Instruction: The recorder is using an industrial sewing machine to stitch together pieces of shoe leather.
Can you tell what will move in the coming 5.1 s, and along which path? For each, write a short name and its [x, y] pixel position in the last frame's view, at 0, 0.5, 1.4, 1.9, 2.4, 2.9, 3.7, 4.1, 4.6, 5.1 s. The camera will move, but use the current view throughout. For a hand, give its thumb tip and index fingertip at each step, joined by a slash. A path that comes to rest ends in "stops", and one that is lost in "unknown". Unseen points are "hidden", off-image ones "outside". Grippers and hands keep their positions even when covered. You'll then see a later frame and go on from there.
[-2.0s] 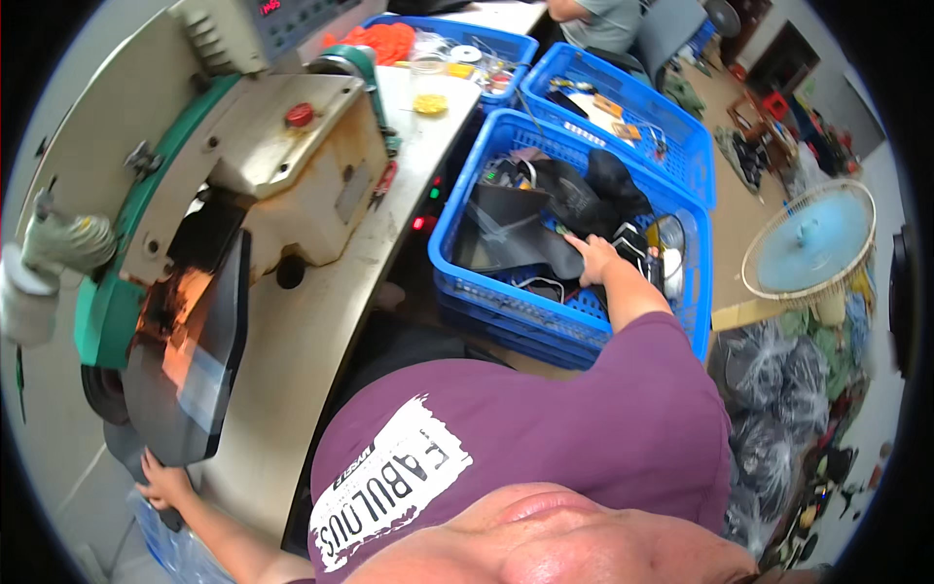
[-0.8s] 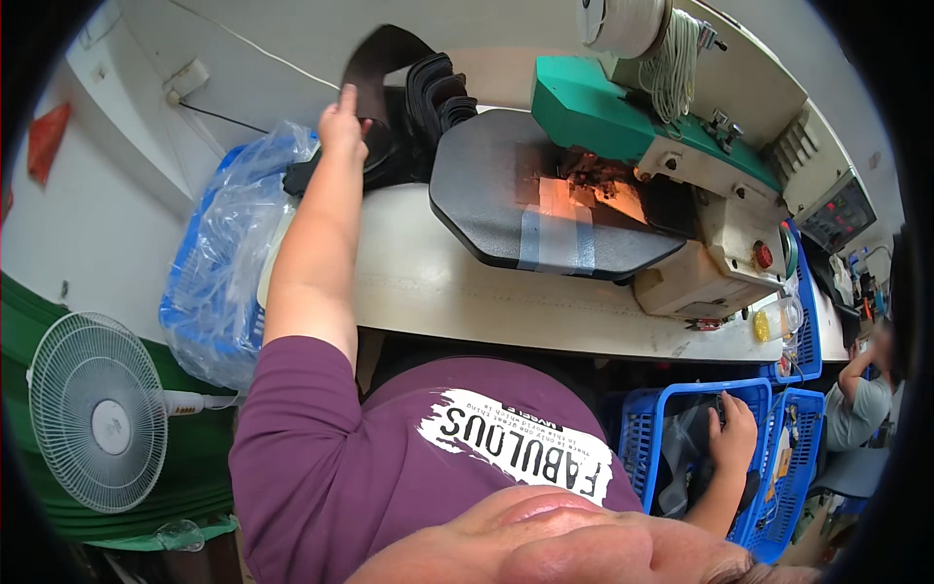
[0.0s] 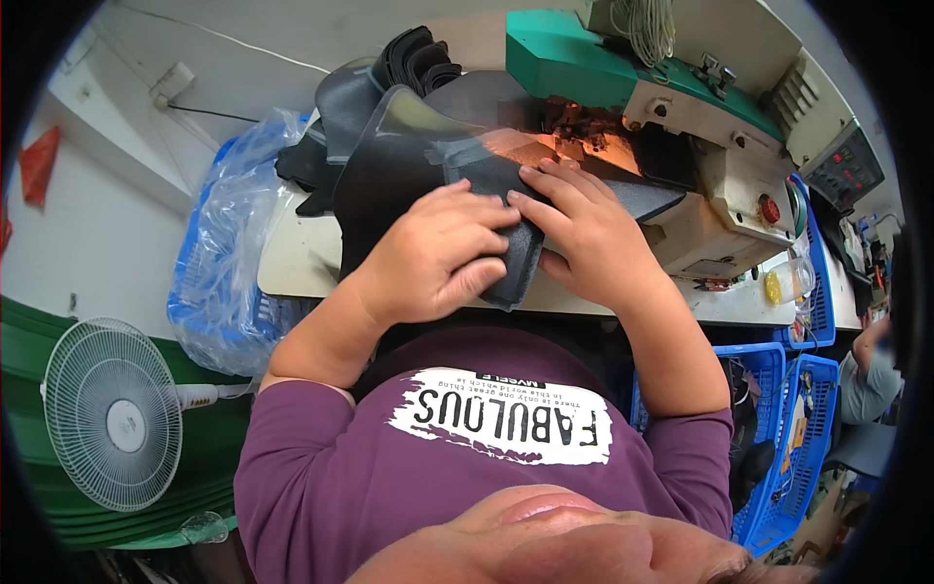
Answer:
dark grey leather shoe upper: [416, 182] [430, 180] [443, 187] [443, 142] [415, 97] [401, 144] [486, 266] [512, 247] [518, 247] [535, 225]
left hand: [491, 264]/[495, 241] [505, 202]/[523, 157] [526, 185]/[535, 143] [518, 155]/[508, 129] [513, 102]/[526, 90] [450, 136]/[472, 116] [510, 188]/[520, 152] [533, 163]/[531, 137] [532, 172]/[531, 139] [525, 149]/[512, 128]
right hand: [545, 249]/[516, 195] [561, 239]/[538, 187] [567, 228]/[554, 173] [546, 232]/[558, 183] [546, 232]/[558, 188] [539, 230]/[550, 191] [555, 319]/[544, 289] [592, 299]/[598, 271] [593, 328]/[592, 294] [636, 331]/[637, 309]

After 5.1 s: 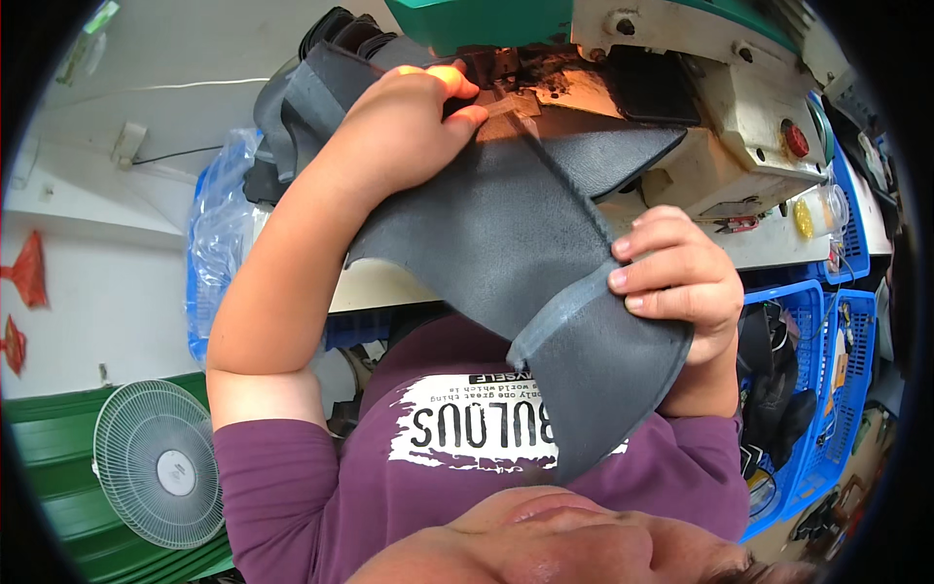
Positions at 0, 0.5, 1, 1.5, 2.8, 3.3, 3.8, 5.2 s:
dark grey leather shoe upper: [489, 219] [488, 166] [439, 140] [454, 119] [381, 135] [387, 152] [407, 179] [446, 117]
left hand: [476, 115]/[457, 92] [459, 60]/[455, 44] [402, 2]/[398, 4] [370, 51]/[361, 37] [366, 159]/[390, 122] [477, 178]/[462, 139] [487, 166]/[471, 129] [470, 123]/[453, 67]
right hand: [635, 332]/[635, 304] [631, 246]/[618, 239] [560, 184]/[545, 171] [562, 175]/[546, 162] [542, 190]/[538, 172] [528, 253]/[494, 233] [556, 247]/[533, 216] [551, 162]/[517, 130]

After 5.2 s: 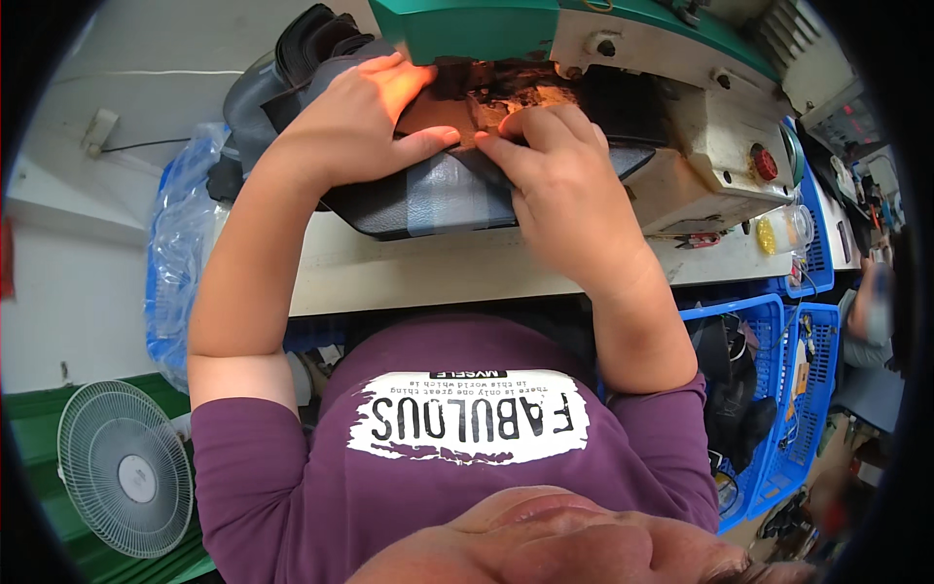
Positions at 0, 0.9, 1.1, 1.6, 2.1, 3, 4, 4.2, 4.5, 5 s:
dark grey leather shoe upper: [416, 124] [417, 94] [419, 86] [409, 70] [345, 70] [196, 234] [756, 470] [743, 469] [781, 425] [728, 406]
left hand: [439, 132]/[427, 74] [449, 115]/[435, 86] [438, 114]/[438, 92] [414, 86]/[427, 77] [372, 81]/[398, 58] [67, 325]/[75, 227] [565, 288]/[602, 255] [545, 282]/[582, 259] [516, 271]/[550, 254] [523, 304]/[559, 292]
right hand: [517, 174]/[486, 141] [508, 155]/[492, 144] [504, 160]/[489, 149] [506, 161]/[490, 144] [510, 157]/[497, 144] [400, 446]/[319, 320] [793, 445]/[792, 440] [783, 438]/[779, 428] [782, 447]/[789, 426] [714, 426]/[712, 414]

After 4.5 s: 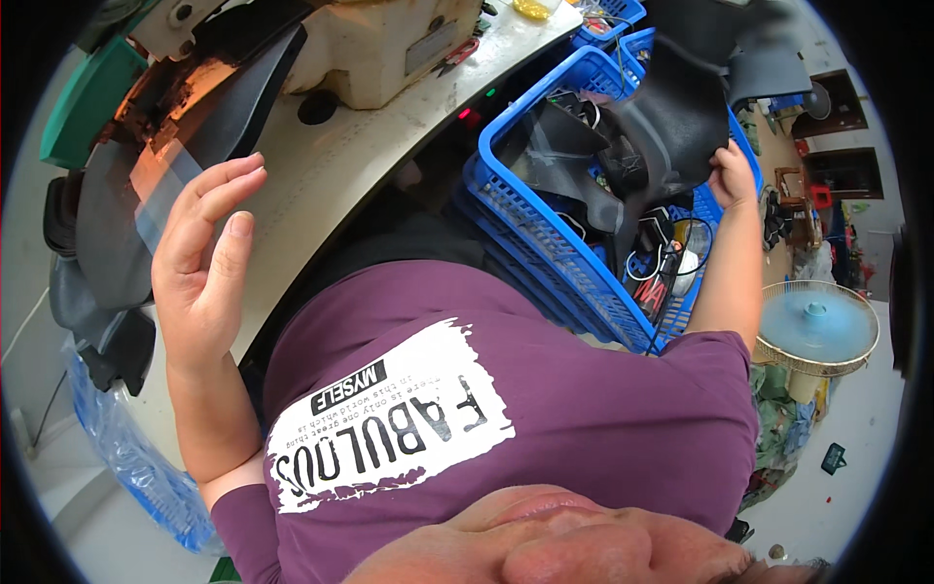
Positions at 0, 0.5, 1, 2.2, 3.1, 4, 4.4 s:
dark grey leather shoe upper: [674, 124] [601, 149] [566, 149] [581, 141] stops
dark grey leather shoe upper: [79, 304] [79, 304] [79, 304] [74, 305] [88, 353] [102, 313] [100, 316]
left hand: [241, 219]/[257, 179] [271, 235]/[291, 197] [307, 249]/[326, 215] [94, 239]/[79, 258] [176, 300]/[159, 328] [163, 230]/[139, 183] [165, 216]/[137, 176]
right hand: [705, 153]/[695, 132] [628, 187]/[617, 179] [576, 189]/[555, 195] [548, 190]/[539, 161] [331, 183]/[277, 174] [223, 208]/[160, 186] [220, 199]/[172, 181]

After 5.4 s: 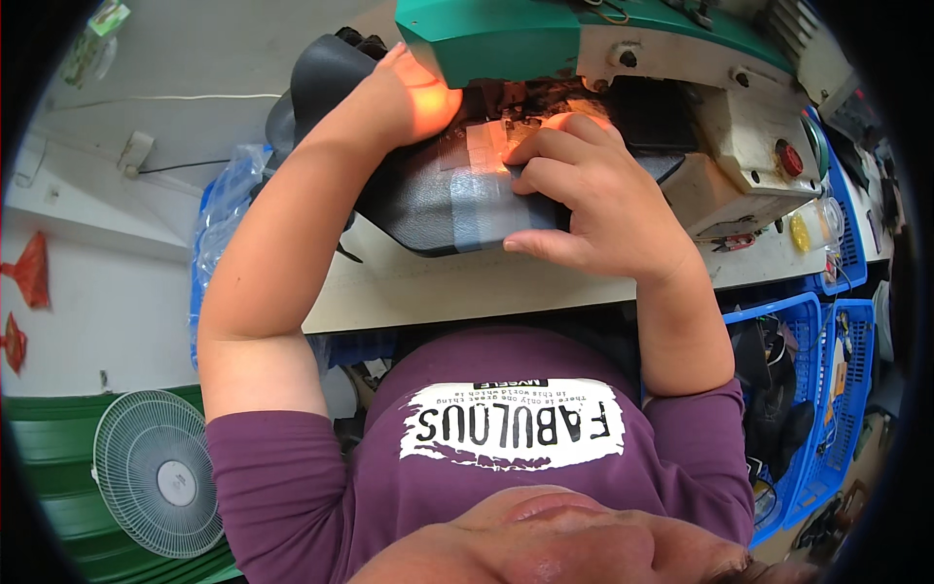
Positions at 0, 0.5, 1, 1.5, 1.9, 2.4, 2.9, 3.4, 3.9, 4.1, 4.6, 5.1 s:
dark grey leather shoe upper: [350, 102] [351, 175] [398, 288] [436, 287] [454, 280] [454, 286] [492, 277] [504, 223] [464, 188] [441, 182] [427, 167] [407, 134]
left hand: [457, 77]/[484, 66] [395, 172]/[430, 131] [405, 185]/[421, 151] [471, 206]/[479, 157] [490, 183]/[488, 142] [492, 175]/[491, 137] [501, 179]/[487, 147] [474, 141]/[460, 106] [444, 96]/[448, 85] [428, 94]/[431, 86] [394, 82]/[398, 85] [441, 126]/[436, 89]
right hand: [519, 241]/[534, 192] [516, 249]/[531, 210] [443, 335]/[448, 323] [513, 347]/[492, 321] [536, 329]/[520, 308] [547, 336]/[529, 313] [588, 333]/[592, 308] [604, 279]/[606, 254] [561, 242]/[550, 211] [535, 223]/[533, 181] [518, 208]/[522, 168] [520, 206]/[521, 173]

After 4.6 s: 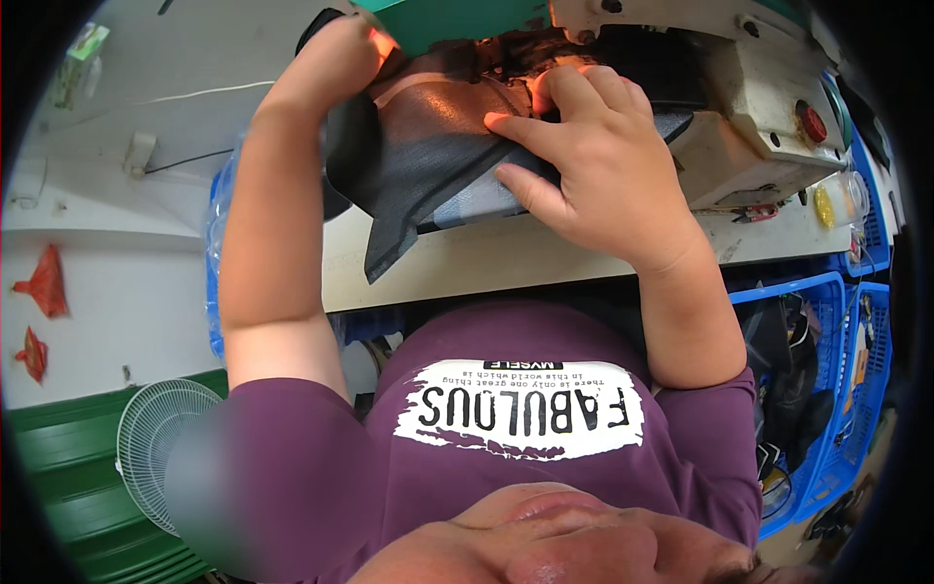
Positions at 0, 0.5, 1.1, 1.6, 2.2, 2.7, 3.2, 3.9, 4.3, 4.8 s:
dark grey leather shoe upper: [423, 131] [404, 99] [369, 132] [414, 164] [413, 163] [421, 156] [427, 126] [437, 91] [453, 80] [445, 72]
left hand: [388, 48]/[394, 52] [439, 89]/[433, 52] [360, 142]/[376, 102] [489, 154]/[465, 126] [491, 147]/[487, 99] [492, 144]/[487, 93] [472, 110]/[459, 64] [452, 58]/[452, 24] [480, 103]/[462, 71] [470, 99]/[455, 67]
right hand: [516, 170]/[520, 127] [518, 167]/[520, 133] [517, 171]/[530, 129] [548, 240]/[506, 227] [579, 223]/[542, 192] [585, 224]/[547, 200] [570, 173]/[543, 141] [544, 134]/[524, 111] [536, 134]/[523, 120] [535, 139]/[530, 130]

